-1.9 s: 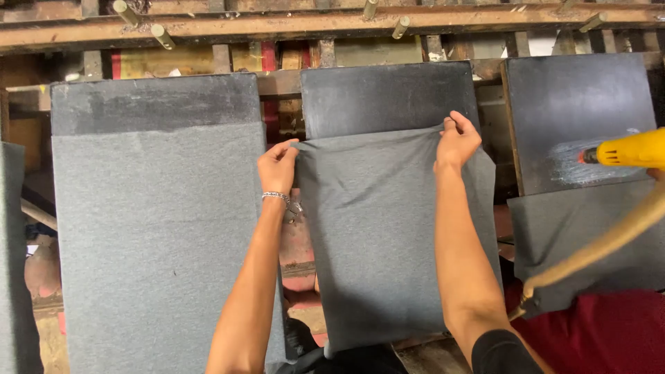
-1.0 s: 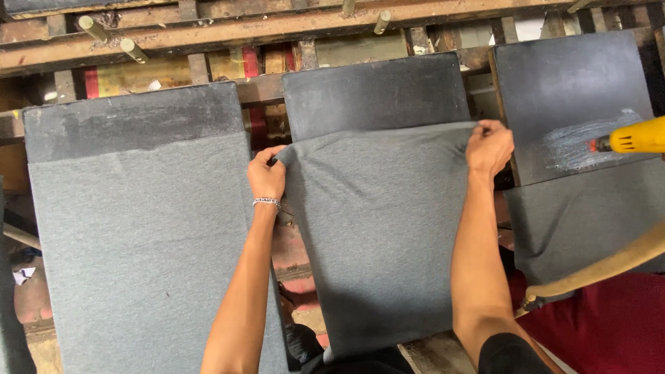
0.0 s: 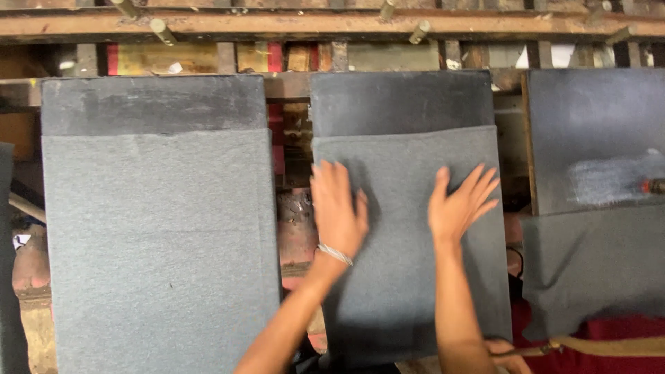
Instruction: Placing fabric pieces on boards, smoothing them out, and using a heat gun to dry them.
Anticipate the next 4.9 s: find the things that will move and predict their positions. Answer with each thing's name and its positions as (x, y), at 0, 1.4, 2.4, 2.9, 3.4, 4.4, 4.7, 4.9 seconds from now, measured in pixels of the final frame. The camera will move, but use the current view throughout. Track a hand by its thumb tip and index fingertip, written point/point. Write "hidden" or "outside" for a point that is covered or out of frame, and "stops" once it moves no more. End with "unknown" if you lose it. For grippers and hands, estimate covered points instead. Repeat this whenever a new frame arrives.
left hand: (359, 193)/(340, 164) outside/(98, 366) (75, 325)/(44, 305) (107, 262)/(76, 233) (83, 157)/(25, 130) (90, 228)/(53, 207) outside/(115, 343) outside/(115, 346)
right hand: (443, 171)/(480, 166) (358, 217)/(403, 212) (242, 238)/(261, 218) (138, 263)/(150, 225) (221, 140)/(263, 119) (197, 223)/(230, 199) outside/(231, 347) (197, 343)/(240, 316)

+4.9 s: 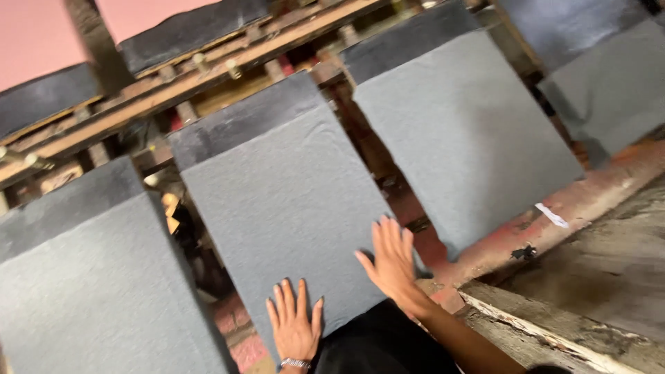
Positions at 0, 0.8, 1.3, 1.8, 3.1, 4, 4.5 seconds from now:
left hand: (321, 304)/(301, 281) (411, 210)/(389, 191) (451, 173)/(418, 170) (447, 162)/(418, 162) (449, 152)/(429, 147) (416, 80)/(386, 74) (452, 91)/(427, 78)
right hand: (357, 253)/(376, 223) (476, 136)/(502, 121) (451, 20)/(467, 2) (433, 85)/(425, 56) (435, 120)/(428, 91) (459, 82)/(454, 61) (461, 81)/(455, 58)

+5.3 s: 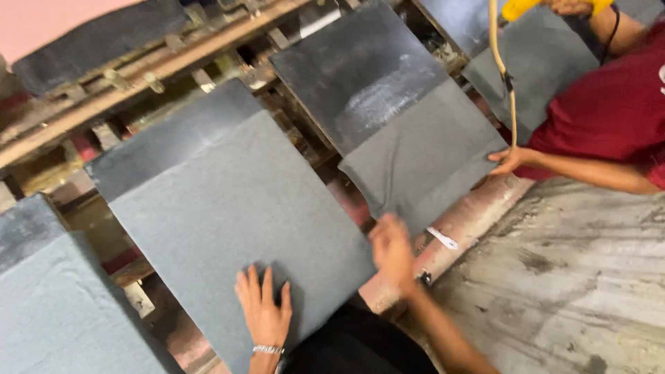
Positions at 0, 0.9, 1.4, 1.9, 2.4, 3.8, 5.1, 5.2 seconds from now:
grey fabric piece: (423, 158) (427, 150) (401, 122) (398, 134) (404, 125) stops
left hand: (285, 286)/(268, 270) (360, 140)/(359, 146) (308, 99)/(292, 95) (293, 108)/(291, 115) (292, 97)/(272, 102) (242, 301)/(209, 309) (268, 284)/(230, 280) (265, 283)/(229, 280)
right hand: (384, 231)/(376, 228) (448, 74)/(457, 71) (414, 31)/(415, 23) (404, 32)/(402, 31) (394, 29)/(413, 17) (335, 136)/(367, 120) (296, 295)/(292, 256) (278, 273)/(279, 235)

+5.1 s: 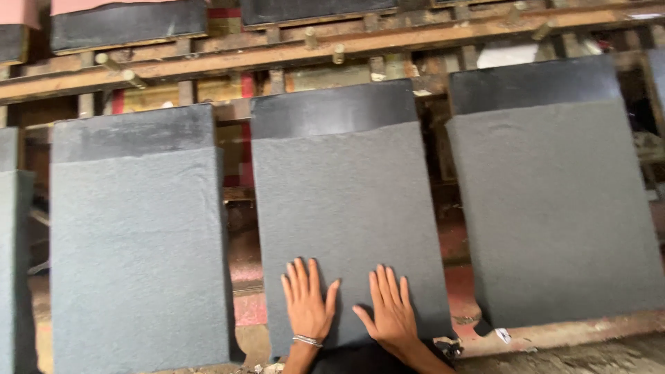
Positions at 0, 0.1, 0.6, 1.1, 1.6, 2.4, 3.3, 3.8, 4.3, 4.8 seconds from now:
left hand: (338, 284)/(310, 260) (335, 281)/(308, 259) (422, 241)/(397, 221) (526, 118)/(490, 102) (551, 164)/(536, 131) (507, 124)/(487, 103) (572, 258)/(551, 229) (571, 285)/(555, 256) (562, 280)/(547, 256) (560, 272)/(545, 249)
right hand: (356, 309)/(372, 274) (351, 281)/(371, 247) (547, 196)/(590, 193) (570, 91)/(608, 83) (554, 168)/(551, 131) (585, 134)/(581, 98) (578, 271)/(595, 232) (606, 212)/(633, 192) (617, 180)/(635, 159) (604, 176)/(627, 156)

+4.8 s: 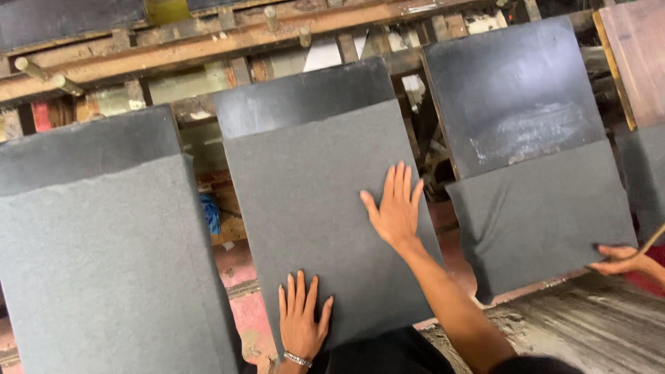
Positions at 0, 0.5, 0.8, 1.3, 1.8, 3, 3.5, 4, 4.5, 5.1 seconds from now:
left hand: (331, 299)/(316, 277) (327, 276)/(302, 252) (301, 189)/(269, 170) (309, 208)/(277, 190) (327, 286)/(303, 263) (294, 320)/(275, 298) (293, 320)/(276, 299) (291, 316)/(271, 298) (290, 310)/(267, 297) (293, 304)/(266, 294)
right hand: (363, 194)/(394, 167) (352, 176)/(381, 147) (348, 169)/(376, 145) (354, 192)/(379, 166) (365, 286)/(394, 259) (309, 344)/(318, 304) (353, 304)/(383, 268) (365, 251)/(394, 222) (292, 239)/(318, 188) (338, 172)/(353, 158)

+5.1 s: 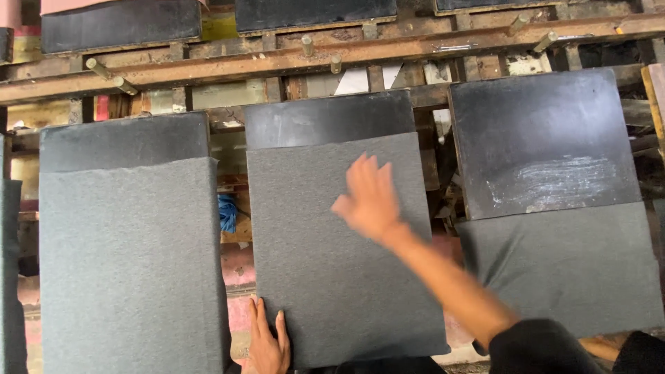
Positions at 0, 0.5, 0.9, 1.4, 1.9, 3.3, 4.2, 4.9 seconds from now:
left hand: (281, 316)/(258, 302) (282, 315)/(258, 301) (281, 317)/(256, 303) (278, 332)/(253, 312) (276, 339)/(252, 316) stops
right hand: (341, 196)/(359, 185) (344, 183)/(359, 150) (334, 264)/(349, 222) (377, 321)/(399, 292) (392, 321)/(416, 296) stops

